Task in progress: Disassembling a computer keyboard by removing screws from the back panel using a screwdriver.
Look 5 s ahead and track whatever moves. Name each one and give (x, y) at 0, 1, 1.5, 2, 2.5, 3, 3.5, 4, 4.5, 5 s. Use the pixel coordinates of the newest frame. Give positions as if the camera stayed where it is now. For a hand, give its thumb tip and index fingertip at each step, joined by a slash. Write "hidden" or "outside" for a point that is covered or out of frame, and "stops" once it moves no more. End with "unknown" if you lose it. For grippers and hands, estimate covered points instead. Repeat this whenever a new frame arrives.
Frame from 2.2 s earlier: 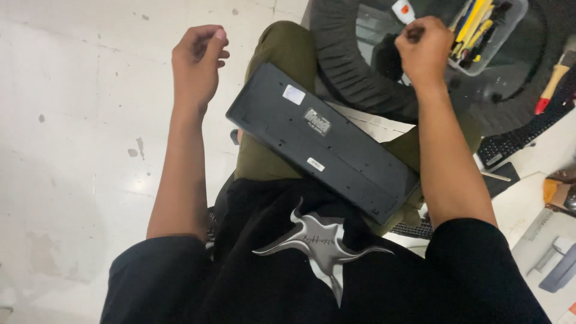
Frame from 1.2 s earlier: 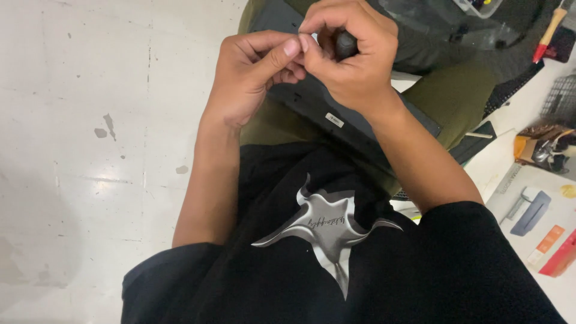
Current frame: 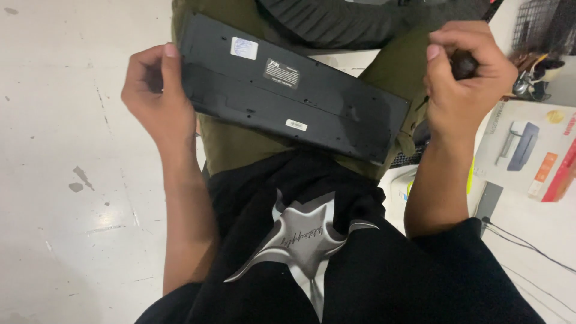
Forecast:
black keyboard with white stickers: (292, 88) (290, 85) (295, 91) (296, 93) (297, 92) (297, 90) (295, 95) (295, 95) (293, 96) (294, 102)
black-handled screwdriver: (463, 64) (375, 120) (374, 124) (374, 126) (378, 123) (377, 122) (384, 118) (297, 82) (267, 30) (219, 12)
left hand: (168, 48)/(174, 52) (162, 45)/(174, 52) (156, 48)/(171, 53) (153, 50)/(169, 55) (154, 51)/(168, 55) (156, 50)/(172, 53) (206, 60)/(214, 60) (246, 80)/(253, 82) (187, 40)/(170, 29) (189, 60)/(181, 43)
right hand: (432, 41)/(431, 40) (354, 115)/(360, 108) (356, 115)/(359, 113) (356, 115)/(359, 113) (355, 117)/(358, 106) (352, 119)/(358, 107) (350, 105)/(351, 102) (256, 81)/(250, 72) (240, 36)/(235, 31) (197, 22)/(197, 23)

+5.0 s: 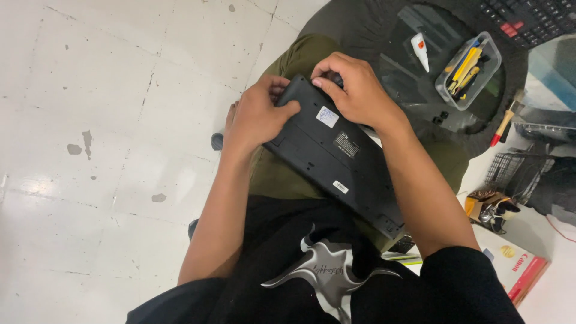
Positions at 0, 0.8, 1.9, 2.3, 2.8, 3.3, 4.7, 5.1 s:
black-handled screwdriver: (336, 80) hidden (378, 58) (351, 68) (340, 71) (330, 77) (325, 86) (321, 80)
left hand: (297, 101)/(289, 85) (298, 90)/(295, 83) stops
right hand: (316, 79)/(314, 79) (305, 79)/(304, 79) (374, 68)/(366, 36) (358, 67)/(372, 48) (344, 71)/(358, 51) (334, 80)/(342, 61) (321, 81)/(329, 76) (314, 77)/(336, 73)

